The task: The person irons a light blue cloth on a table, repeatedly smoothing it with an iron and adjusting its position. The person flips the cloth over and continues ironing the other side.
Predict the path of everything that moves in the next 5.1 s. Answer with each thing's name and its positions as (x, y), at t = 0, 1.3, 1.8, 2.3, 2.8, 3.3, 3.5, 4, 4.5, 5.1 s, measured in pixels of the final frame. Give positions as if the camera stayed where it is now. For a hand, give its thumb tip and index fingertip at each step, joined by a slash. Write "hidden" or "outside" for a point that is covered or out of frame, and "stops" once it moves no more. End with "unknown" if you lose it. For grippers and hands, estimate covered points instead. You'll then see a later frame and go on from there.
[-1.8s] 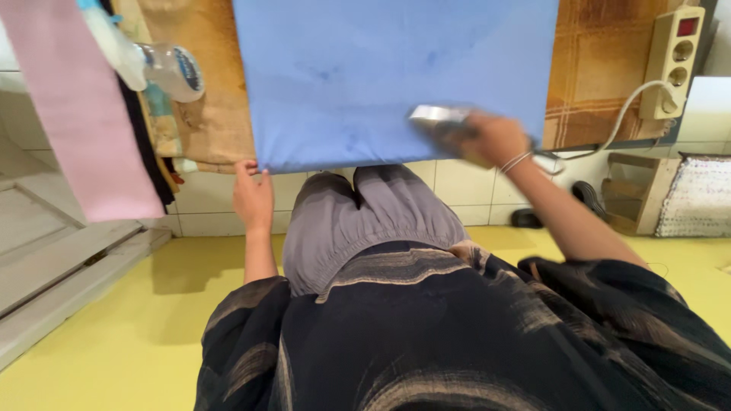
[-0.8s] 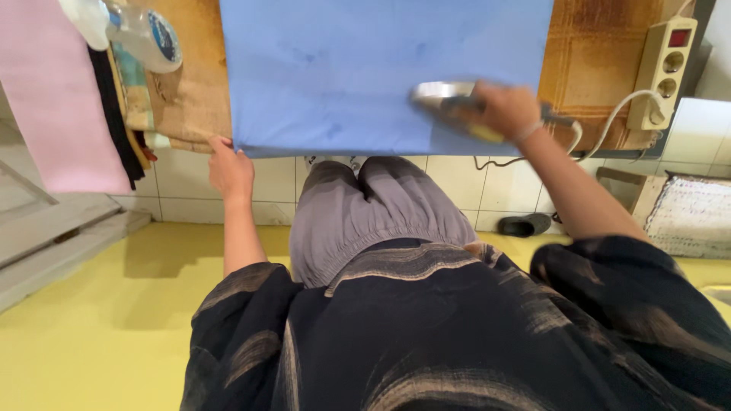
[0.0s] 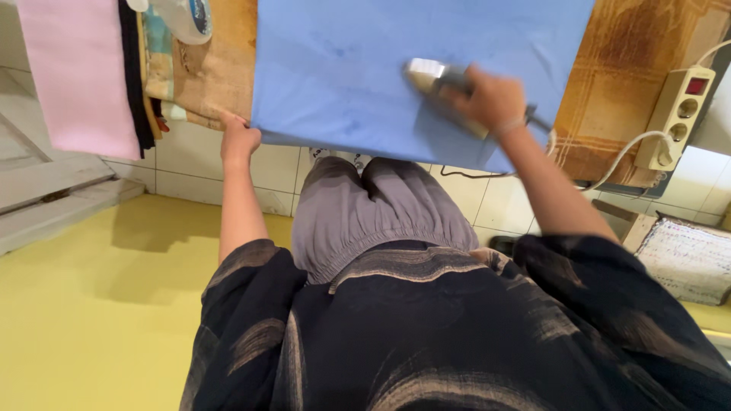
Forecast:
grey and silver clothes iron: (452, 94) (438, 73) (521, 71) (467, 130) (531, 54) (384, 136) (415, 95) (459, 49) (399, 80) (370, 86)
left hand: (250, 135)/(240, 122) (255, 129)/(228, 119) (267, 118)/(227, 110) (268, 114)/(231, 118) (267, 112)/(235, 123) (271, 120)/(237, 127) (270, 121)/(243, 126) (268, 139)/(255, 132) (272, 142)/(273, 143) (266, 144)/(264, 145)
right hand: (444, 91)/(469, 82) (433, 69)/(452, 61) (526, 50)/(538, 46) (458, 133)/(478, 132) (531, 24)/(562, 27) (365, 142)/(391, 134) (406, 95)/(429, 86) (468, 17)/(492, 19) (402, 61)/(425, 65) (371, 65)/(396, 71)

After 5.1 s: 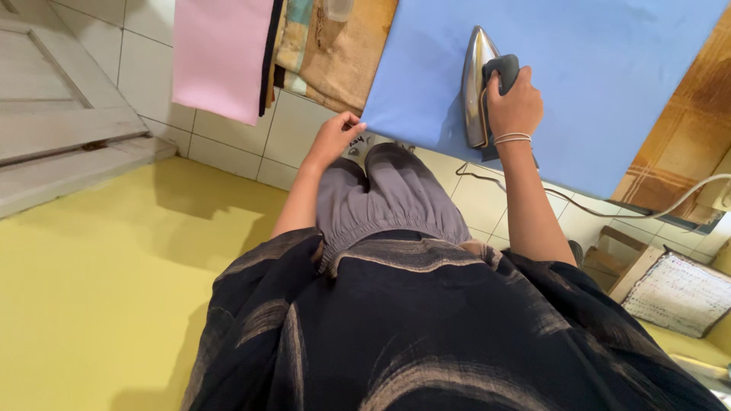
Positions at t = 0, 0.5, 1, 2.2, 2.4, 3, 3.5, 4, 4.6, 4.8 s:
grey and silver clothes iron: (484, 91) (462, 88) (429, 88) (384, 97) (471, 108) (483, 141) (462, 118) (462, 113) (465, 109) (467, 108)
left hand: (364, 126)/(358, 126) (361, 125)/(355, 127) (359, 128)/(354, 129) (358, 120)/(354, 117) (383, 105)/(382, 88) (391, 118)/(392, 77) (383, 114)/(386, 75) (383, 113)/(387, 74) (377, 115)/(385, 75) (375, 117)/(386, 76)
right hand: (494, 73)/(516, 83) (470, 72)/(491, 81) (428, 71)/(451, 76) (381, 90)/(403, 85) (479, 100)/(492, 103) (481, 139)/(503, 138) (453, 115)/(479, 112) (454, 111)/(481, 107) (455, 105)/(483, 103) (456, 103)/(483, 101)

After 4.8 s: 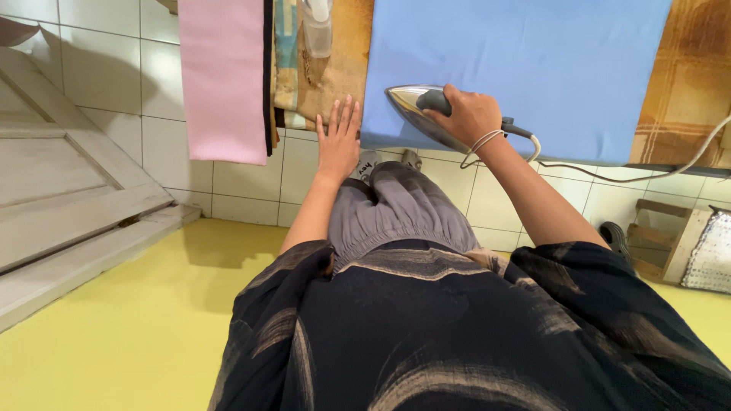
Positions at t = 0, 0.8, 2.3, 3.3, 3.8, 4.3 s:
grey and silver clothes iron: (436, 113) (434, 113) outside (434, 70) (443, 131) (592, 56)
left hand: (357, 141)/(356, 103) (364, 143)/(354, 99) (369, 107)/(342, 81) (353, 93)/(354, 92) (370, 100)/(362, 77) (392, 116)/(382, 81)
right hand: (425, 111)/(450, 104) (425, 109)/(450, 103) outside unknown

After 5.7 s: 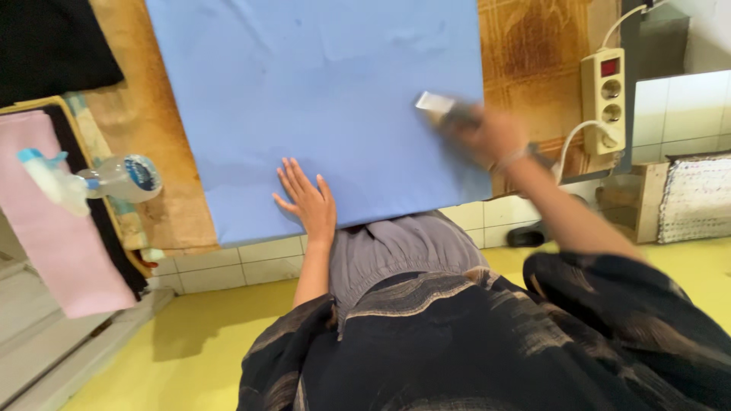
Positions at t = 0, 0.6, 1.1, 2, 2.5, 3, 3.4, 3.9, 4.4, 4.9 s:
grey and silver clothes iron: (459, 126) (438, 110) (437, 41) (441, 107) (444, 142) (436, 74) (437, 27) outside (402, 66) (368, 173)
left hand: (318, 178)/(290, 161) (328, 169)/(305, 149) (331, 170)/(307, 149) (331, 168)/(308, 148) (330, 166)/(302, 149) (332, 169)/(303, 151) (334, 169)/(302, 154) (332, 167)/(299, 155) (284, 181)/(249, 180) (196, 172)/(181, 171)
right hand: (455, 128)/(468, 118) (427, 123)/(451, 109) (423, 42)/(449, 24) unknown

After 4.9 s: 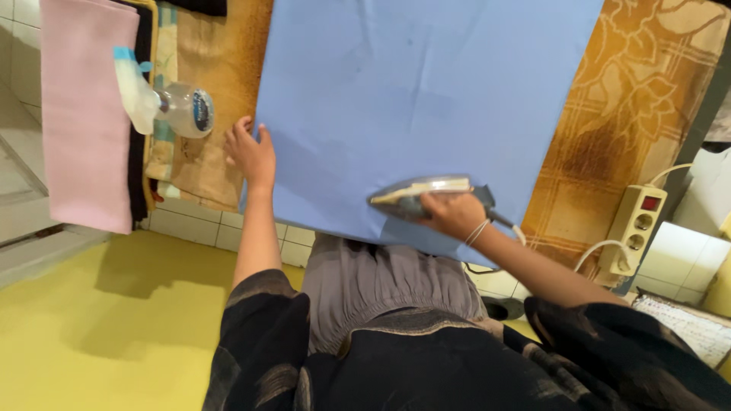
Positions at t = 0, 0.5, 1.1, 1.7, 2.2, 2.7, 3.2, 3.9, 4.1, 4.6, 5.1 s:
grey and silver clothes iron: (423, 200) (430, 123) (447, 67) (449, 42) (429, 172) (564, 32) outside (489, 66) (561, 128) (490, 83) (428, 47)
left hand: (264, 127)/(248, 119) (267, 100)/(265, 107) (275, 98)/(270, 104) (276, 95)/(271, 97) (282, 99)/(272, 100) (282, 106)/(272, 104) (282, 95)/(276, 95) (274, 128)/(270, 133) (270, 151)/(268, 155) (266, 162)/(266, 166) (268, 166)/(269, 167)
right hand: (413, 218)/(432, 203) (417, 123)/(446, 119) (443, 60)/(475, 57) (447, 27)/(471, 28) (424, 178)/(440, 179) (575, 2)/(602, 14) outside (496, 54)/(512, 48) (573, 119)/(591, 107) (499, 71)/(508, 60) (439, 33)/(452, 18)

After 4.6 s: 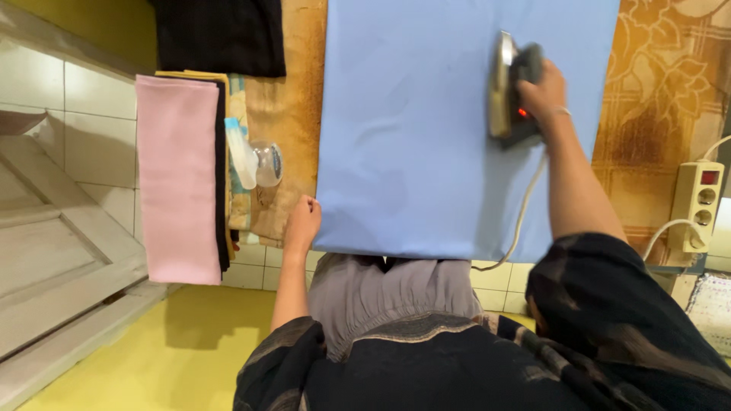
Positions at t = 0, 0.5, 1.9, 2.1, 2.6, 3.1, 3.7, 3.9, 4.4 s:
grey and silver clothes iron: (516, 91) (452, 69) (405, 126) (385, 165) (378, 204) (350, 68) outside outside (579, 11)
left hand: (316, 201)/(314, 204) (316, 204)/(317, 205) (316, 199)/(316, 202) (319, 208)/(317, 209) (313, 208)/(312, 208) (319, 148)/(311, 146) (337, 141)/(313, 146) stops
right hand: (524, 79)/(531, 67) (461, 55)/(472, 39) (412, 118)/(415, 108) (394, 162)/(395, 151) (387, 212)/(381, 197) (360, 62)/(359, 51) outside outside outside

